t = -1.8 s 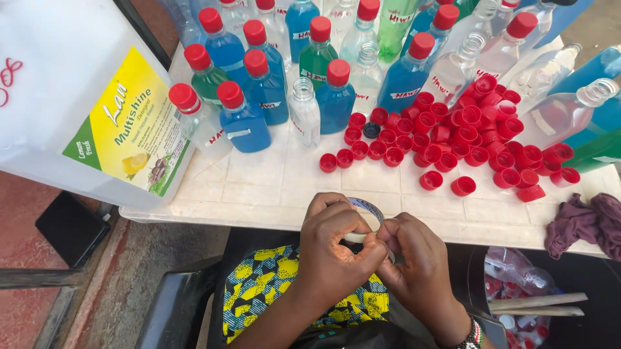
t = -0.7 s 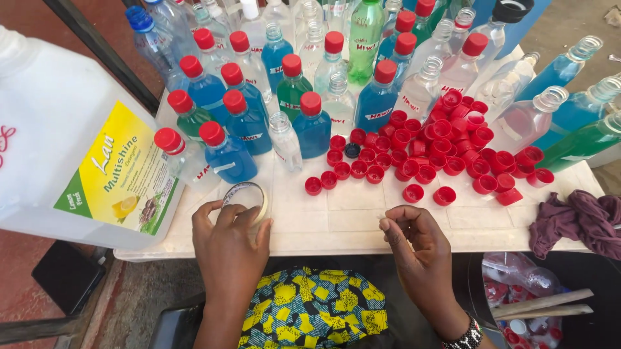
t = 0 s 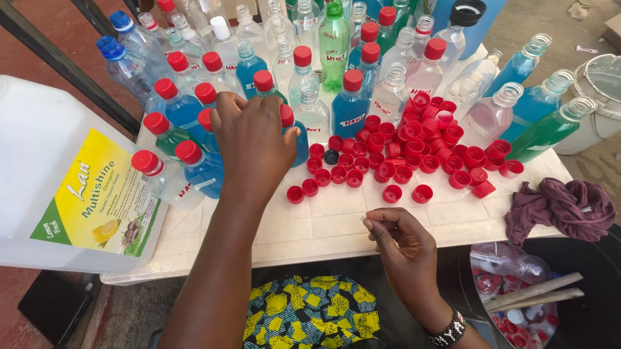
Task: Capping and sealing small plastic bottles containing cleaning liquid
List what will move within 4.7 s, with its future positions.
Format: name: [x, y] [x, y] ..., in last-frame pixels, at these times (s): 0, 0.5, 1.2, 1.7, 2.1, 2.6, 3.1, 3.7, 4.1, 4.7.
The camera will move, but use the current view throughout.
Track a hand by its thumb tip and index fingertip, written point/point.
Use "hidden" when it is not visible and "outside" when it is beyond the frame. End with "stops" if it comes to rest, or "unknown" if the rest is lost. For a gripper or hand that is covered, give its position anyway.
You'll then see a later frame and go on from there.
red-capped bottle of blue liquid: [296, 140] [299, 137] [346, 190] [347, 202] [347, 203] stops
left hand: [297, 130]/[277, 116] [297, 127]/[282, 112] [349, 176]/[337, 153] [362, 195]/[349, 172] [368, 201]/[351, 178] [371, 204]/[357, 179] [370, 205]/[356, 178] [370, 216]/[355, 179] [359, 228]/[349, 179] [354, 225]/[350, 180]
right hand: [367, 225]/[368, 219] [371, 222]/[373, 214] [373, 224]/[368, 221] [355, 231]/[367, 222] [358, 228]/[369, 222] [360, 224]/[373, 220] [359, 225]/[367, 225] [362, 224]/[367, 223] [360, 223]/[373, 215] [365, 221]/[371, 195]

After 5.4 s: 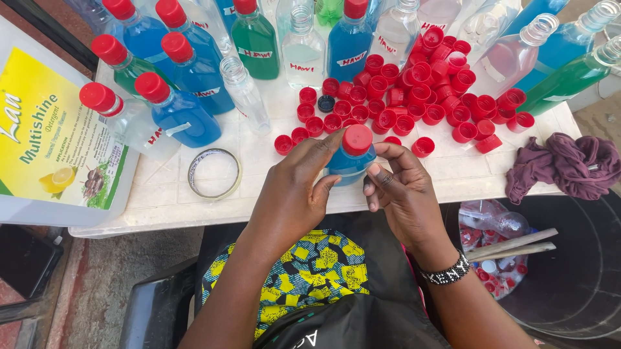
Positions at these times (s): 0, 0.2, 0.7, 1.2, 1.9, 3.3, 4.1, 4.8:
purple cloth: [565, 167] [565, 167] [565, 167] [565, 167] [565, 167] [565, 167] [565, 167] [539, 164]
left hand: [338, 178]/[344, 127] [336, 177]/[345, 129] [332, 181]/[342, 129] [352, 184]/[345, 129] [335, 182]/[343, 130] [277, 180]/[270, 144] [282, 184]/[271, 151] [288, 178]/[281, 155]
right hand: [373, 167]/[371, 149] [379, 162]/[370, 150] [374, 166]/[369, 147] [372, 171]/[368, 148] [374, 167]/[369, 148] [398, 158]/[398, 155] [406, 158]/[402, 160] [548, 157]/[574, 134]

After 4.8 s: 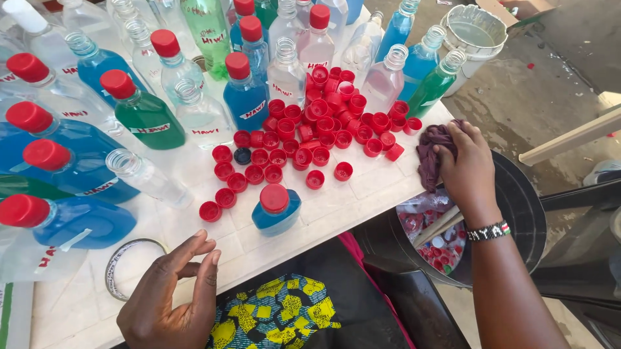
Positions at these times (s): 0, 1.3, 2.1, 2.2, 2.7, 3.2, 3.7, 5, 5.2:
purple cloth: [437, 153] [439, 133] [410, 181] [403, 192] [442, 143] [436, 151] stops
small strip of tape: [278, 227] [278, 227] [278, 227] [278, 227] [278, 227] [278, 227] [278, 227] [278, 227] [262, 214]
left hand: [214, 251]/[199, 231] [216, 272]/[202, 248] [236, 277]/[231, 249] [238, 278]/[233, 251] [237, 280]/[231, 255] [239, 283]/[233, 250] [211, 283]/[213, 255] [299, 223]/[248, 167] [291, 207]/[257, 172]
right hand: [440, 147]/[451, 123] [457, 141]/[442, 120] [411, 199]/[407, 175] [409, 206]/[403, 188] [455, 151]/[445, 131] [448, 152]/[451, 136] [395, 182]/[408, 171] [228, 333]/[238, 323] [238, 319]/[252, 311]

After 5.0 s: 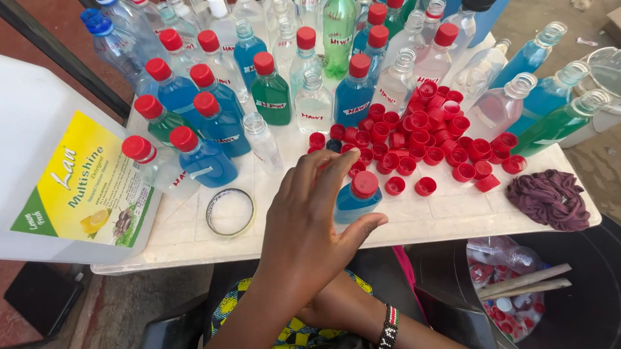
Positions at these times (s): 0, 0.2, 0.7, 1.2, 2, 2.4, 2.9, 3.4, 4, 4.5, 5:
red-capped bottle of blue liquid: [357, 200] [358, 195] [357, 177] [291, 110] [277, 112] stops
small clear uncapped bottle: [262, 143] [262, 143] [262, 143] [262, 143] [262, 143] [267, 140] [267, 145] [272, 144] [266, 139] [262, 139] [255, 127]
small strip of tape: [355, 212] [344, 197] [318, 160] [294, 125] [280, 126] stops
left hand: [383, 217]/[355, 153] [376, 202]/[357, 161] [364, 179]/[359, 156] [296, 105]/[279, 94] [276, 99]/[258, 74] [254, 131]/[257, 109] [268, 127]/[249, 126] [277, 132]/[251, 129] [265, 121]/[240, 122] [263, 122]/[233, 114] [265, 95]/[233, 67]
right hand: [283, 296]/[293, 291] [292, 288]/[306, 287] [293, 289]/[315, 293] [289, 293]/[311, 295] [291, 290]/[311, 291] [291, 290]/[310, 290] [291, 289]/[311, 290] [292, 280]/[308, 282] stops

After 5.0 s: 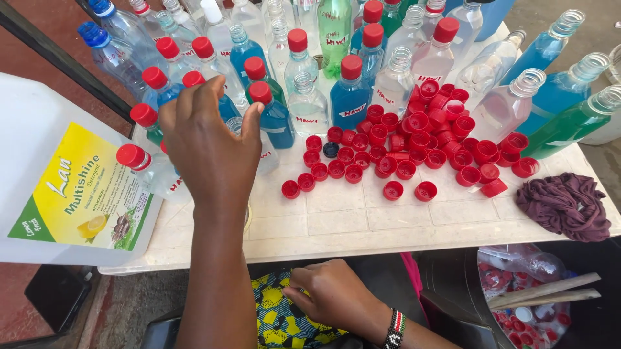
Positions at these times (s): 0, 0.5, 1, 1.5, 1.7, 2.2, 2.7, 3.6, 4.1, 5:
red-capped bottle of blue liquid: [271, 119] [276, 121] [282, 121] [318, 151] [338, 177] [337, 161] [323, 158] stops
left hand: [254, 107]/[220, 80] [276, 111]/[252, 91] [283, 111]/[272, 103] [326, 146]/[313, 134] [343, 169]/[333, 157] [347, 160]/[330, 147] [330, 150]/[311, 135] [326, 164]/[299, 140] [283, 203]/[270, 184] [305, 244]/[298, 225]
right hand: [283, 292]/[301, 293] [284, 292]/[301, 293] [284, 293]/[301, 293] [287, 292]/[302, 292] [286, 293]/[303, 292] [289, 290]/[298, 288] [287, 292]/[306, 294] [294, 266]/[309, 271] [290, 267]/[303, 271] [297, 268]/[304, 273]

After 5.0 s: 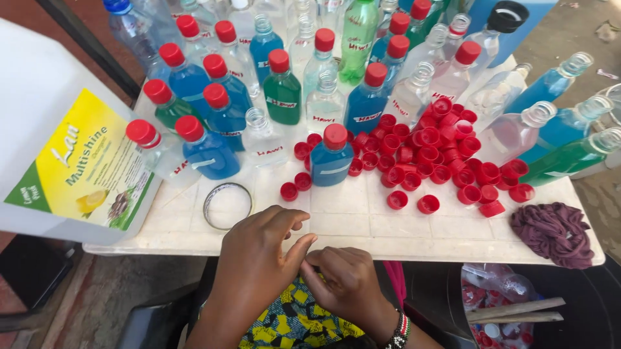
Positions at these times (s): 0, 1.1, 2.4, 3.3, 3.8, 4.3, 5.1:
left hand: [311, 238]/[306, 219] [295, 253]/[296, 235] [321, 236]/[316, 226] [247, 225]/[235, 204] [236, 217]/[237, 209] [241, 222]/[245, 214] [238, 210]/[252, 203]
right hand: [301, 261]/[308, 266] [299, 260]/[300, 251] [319, 242]/[320, 235] [337, 228]/[342, 219] [346, 263]/[351, 258] [344, 246]/[349, 240] [318, 223]/[323, 216]

